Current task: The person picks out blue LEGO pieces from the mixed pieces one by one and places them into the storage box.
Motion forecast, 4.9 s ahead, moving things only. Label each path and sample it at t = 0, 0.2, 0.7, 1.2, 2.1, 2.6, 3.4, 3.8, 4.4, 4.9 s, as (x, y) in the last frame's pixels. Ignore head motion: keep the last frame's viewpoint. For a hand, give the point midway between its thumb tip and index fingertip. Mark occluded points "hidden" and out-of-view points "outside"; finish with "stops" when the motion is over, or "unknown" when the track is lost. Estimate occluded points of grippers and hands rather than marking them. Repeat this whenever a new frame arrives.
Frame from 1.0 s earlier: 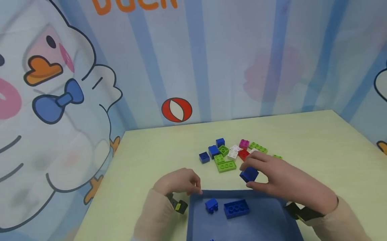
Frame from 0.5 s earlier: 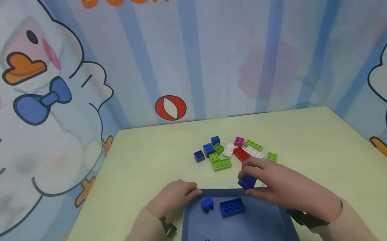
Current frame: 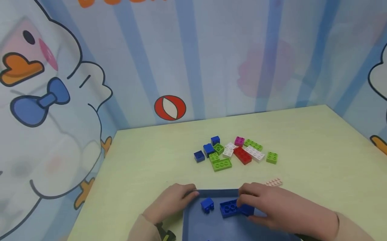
long blue LEGO brick: (247, 210) (245, 217) (246, 230) (241, 232) (245, 225) stops
right hand: (238, 209) (237, 217) (235, 228) (232, 231) (230, 228) (223, 183) (214, 136) (206, 132) (204, 139) (204, 147)

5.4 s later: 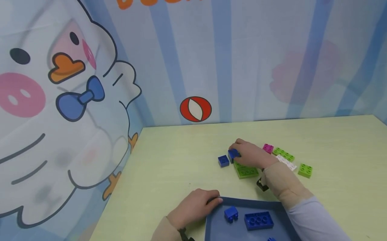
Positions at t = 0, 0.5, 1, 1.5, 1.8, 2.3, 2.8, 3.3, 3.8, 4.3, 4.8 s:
tall blue LEGO block: (233, 155) (233, 154) (234, 155) (236, 157) (236, 155) (238, 146) (258, 152) (273, 186) (280, 211) (284, 223) (283, 225)
right hand: (228, 151) (227, 152) (227, 153) (229, 154) (229, 151) (231, 142) (247, 151) (261, 182) (267, 207) (270, 218) (270, 220)

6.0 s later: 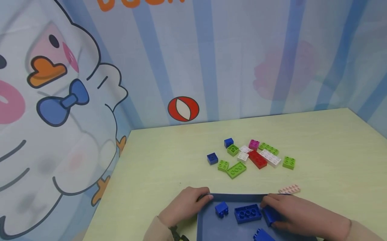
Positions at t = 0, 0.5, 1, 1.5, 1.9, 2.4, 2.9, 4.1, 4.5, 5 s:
right hand: (260, 213) (260, 200) (256, 173) (241, 154) (232, 137) (220, 138) (220, 147) (222, 147) (223, 143) (226, 139)

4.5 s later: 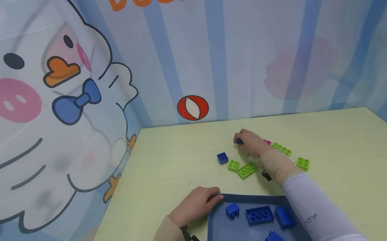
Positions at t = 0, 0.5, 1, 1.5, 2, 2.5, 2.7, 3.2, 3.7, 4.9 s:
small blue LEGO brick: (239, 142) (244, 137) (244, 150) (237, 176) (238, 207) (242, 225) (242, 228) (242, 229) (241, 228) (243, 224)
right hand: (233, 143) (236, 139) (234, 153) (228, 178) (230, 205) (233, 222) (234, 223) (232, 224) (233, 224) (210, 165)

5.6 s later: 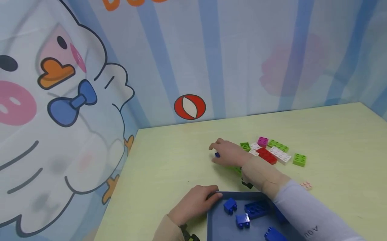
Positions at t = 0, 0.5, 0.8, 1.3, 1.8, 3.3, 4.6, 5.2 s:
flat square blue LEGO brick: (218, 155) (218, 156) (217, 156) (218, 157) (218, 157) (236, 151) (267, 199) (280, 233)
right hand: (209, 152) (212, 155) (213, 156) (213, 156) (213, 157) (228, 152) (255, 197) (265, 228)

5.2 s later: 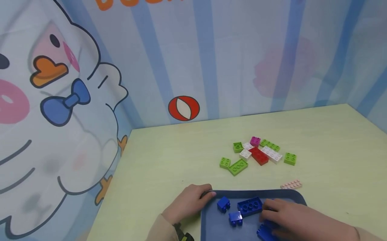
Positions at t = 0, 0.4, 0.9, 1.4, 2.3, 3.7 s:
long blue LEGO brick: (266, 234) (266, 234) (266, 234) (263, 233) (264, 225) (265, 224)
right hand: (258, 222) (257, 229) (255, 232) outside outside (261, 229)

